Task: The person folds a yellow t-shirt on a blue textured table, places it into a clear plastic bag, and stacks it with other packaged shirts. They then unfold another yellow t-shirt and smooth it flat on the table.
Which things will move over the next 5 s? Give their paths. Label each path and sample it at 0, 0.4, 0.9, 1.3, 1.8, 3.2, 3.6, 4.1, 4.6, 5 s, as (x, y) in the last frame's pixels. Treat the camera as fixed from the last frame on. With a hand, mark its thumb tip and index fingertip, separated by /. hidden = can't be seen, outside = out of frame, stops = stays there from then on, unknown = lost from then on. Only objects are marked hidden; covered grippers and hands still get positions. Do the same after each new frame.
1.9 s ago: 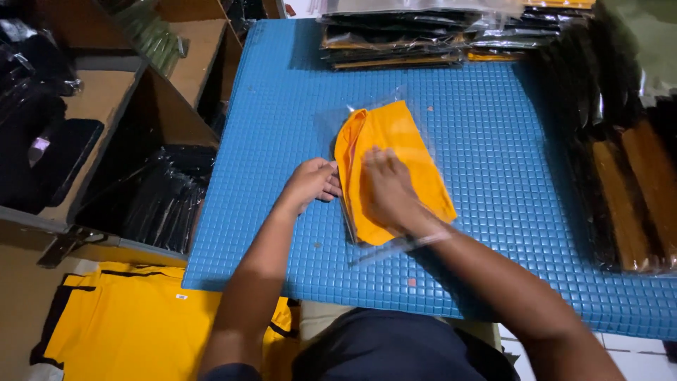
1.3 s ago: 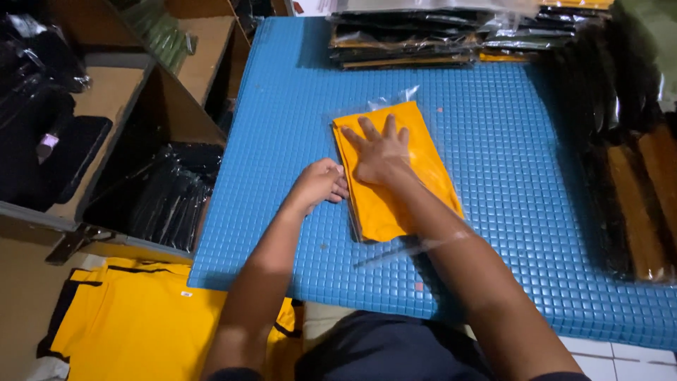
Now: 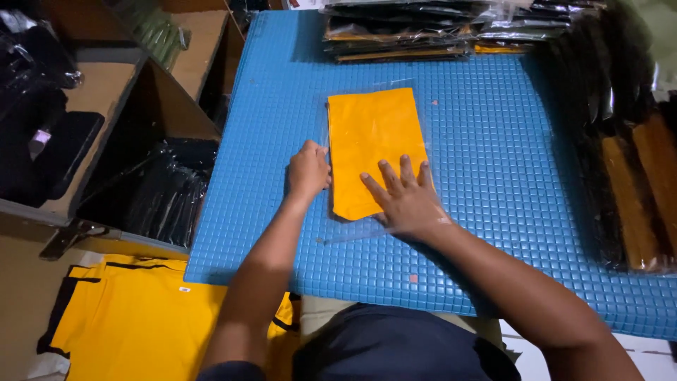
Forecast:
folded yellow t-shirt: (377, 152) (377, 148) (373, 148) (372, 147) (363, 143) (372, 140) (372, 142) (372, 140) (378, 149) (378, 149)
left hand: (323, 148)/(324, 156) (323, 152)/(325, 154) (324, 152)/(325, 153) (387, 247)/(349, 179) (359, 222)/(358, 190) (354, 220)/(352, 188) (351, 221)/(351, 192) (349, 223)/(346, 197) (367, 252)/(337, 205) (354, 141)/(344, 116)
right hand: (371, 213)/(363, 174) (382, 208)/(368, 170) (380, 209)/(358, 171) (384, 212)/(375, 159) (379, 176)/(362, 154) (365, 206)/(342, 182) (368, 206)/(343, 182) (369, 203)/(346, 169) (365, 261)/(361, 210) (402, 158)/(400, 135)

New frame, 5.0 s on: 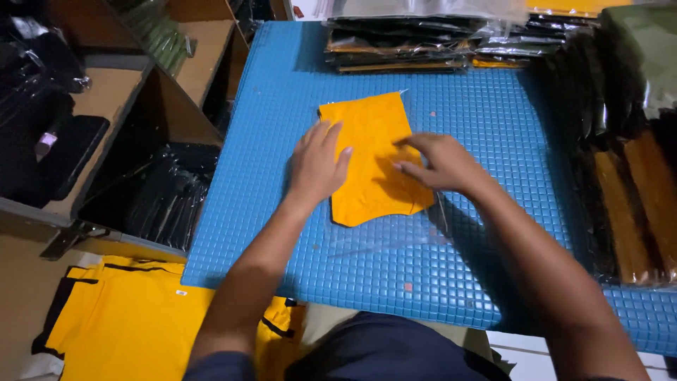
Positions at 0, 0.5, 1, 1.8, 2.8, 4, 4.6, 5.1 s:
folded yellow t-shirt: (373, 159) (374, 173) (375, 180) stops
clear plastic bag: (377, 171) (377, 185) (377, 192) stops
left hand: (350, 149)/(340, 124) (369, 162)/(346, 128) (372, 145)/(358, 118) (354, 154)/(332, 126) (360, 189)/(346, 154) (379, 197)/(369, 161) (347, 254)/(330, 190) (336, 283)/(324, 200)
right hand: (396, 167)/(395, 145) (377, 197)/(384, 150) (373, 147)/(376, 116) (400, 146)/(424, 105) (398, 190)/(400, 155) (381, 218)/(377, 159) (417, 253)/(413, 179) (433, 271)/(427, 186)

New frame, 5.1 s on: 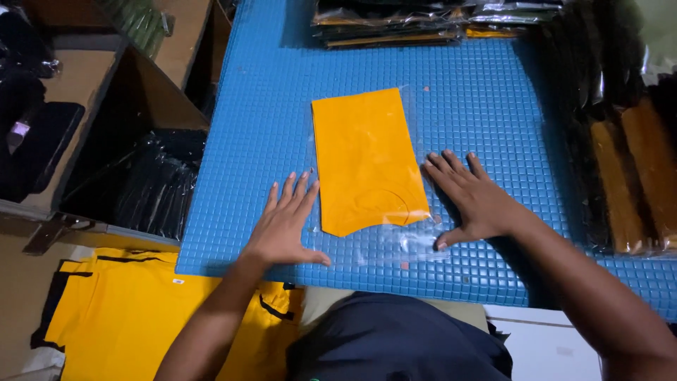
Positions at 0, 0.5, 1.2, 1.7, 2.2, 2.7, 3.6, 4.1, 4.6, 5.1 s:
folded yellow t-shirt: (368, 161) (367, 159) (372, 165) (379, 174) (389, 162) (389, 163) (392, 153) (386, 155) stops
clear plastic bag: (371, 173) (370, 172) (376, 178) (392, 185) (404, 164) (403, 165) (407, 153) (402, 155) (399, 155) (396, 157)
left hand: (333, 266)/(317, 182) (357, 224)/(354, 202) (355, 111)/(353, 90) (339, 123)/(329, 131) (333, 149)/(332, 136) (338, 136)/(339, 130) (339, 128)/(340, 100) (328, 128)/(334, 102) (325, 127)/(328, 119) (324, 133)/(308, 103)
right hand: (430, 251)/(422, 164) (402, 202)/(425, 162) (405, 208)/(412, 176) (455, 195)/(460, 166) (497, 133)/(524, 103) (405, 197)/(417, 153) (488, 110)/(519, 80) (462, 127)/(467, 109) (486, 102)/(483, 112) (486, 131)/(469, 99)

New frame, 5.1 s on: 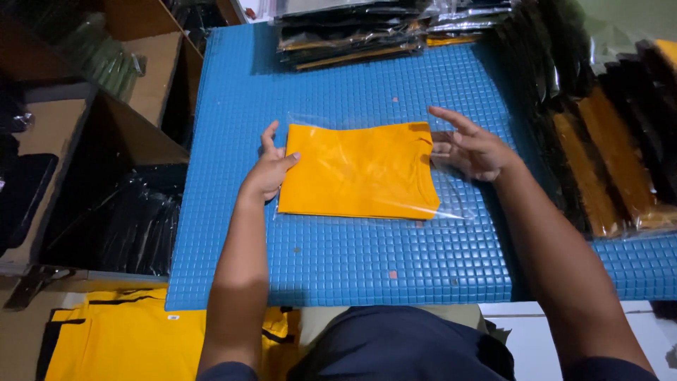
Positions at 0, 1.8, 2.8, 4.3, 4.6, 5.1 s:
folded yellow t-shirt: (359, 170) outside outside hidden hidden hidden
clear plastic bag: (371, 169) outside outside hidden hidden hidden
left hand: (300, 154)/(281, 127) outside outside (417, 268)/(423, 231) (176, 287)/(183, 277) (202, 317)/(185, 319)

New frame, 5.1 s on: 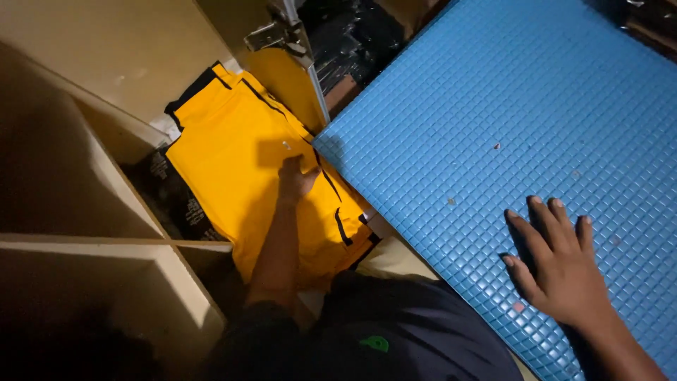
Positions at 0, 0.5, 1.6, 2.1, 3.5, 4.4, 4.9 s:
loose yellow t-shirt: (254, 175) (261, 172) (633, 194) (604, 201) (667, 188) (599, 174) (599, 196)
left hand: (318, 166)/(308, 156) (261, 148)/(266, 153) unknown
right hand: (509, 261)/(513, 215) (510, 258)/(514, 213) outside/(619, 197) outside/(650, 190) (645, 258)/(675, 216) (665, 261)/(672, 238) outside

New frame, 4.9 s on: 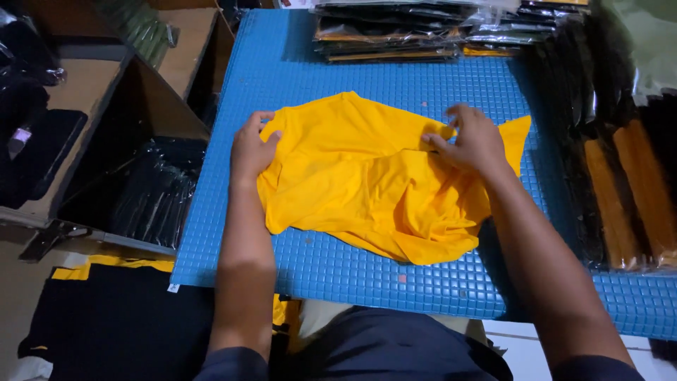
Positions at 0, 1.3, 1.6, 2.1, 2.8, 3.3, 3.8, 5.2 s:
loose yellow t-shirt: (370, 178) (359, 165) (362, 169) (362, 169) (350, 182) (347, 187) (343, 185) (371, 174)
left hand: (277, 134)/(274, 118) (306, 148)/(309, 151) (328, 183)/(326, 179) (346, 160)/(340, 158) (264, 248)/(272, 253) (319, 143)/(314, 122) (316, 151)/(298, 123) (333, 153)/(312, 125)
right hand: (426, 145)/(439, 130) (501, 147)/(500, 136) (530, 171)/(526, 162) (495, 171)/(478, 146) (516, 195)/(526, 167) (442, 164)/(451, 136) (410, 109)/(409, 113) (536, 235)/(555, 234)

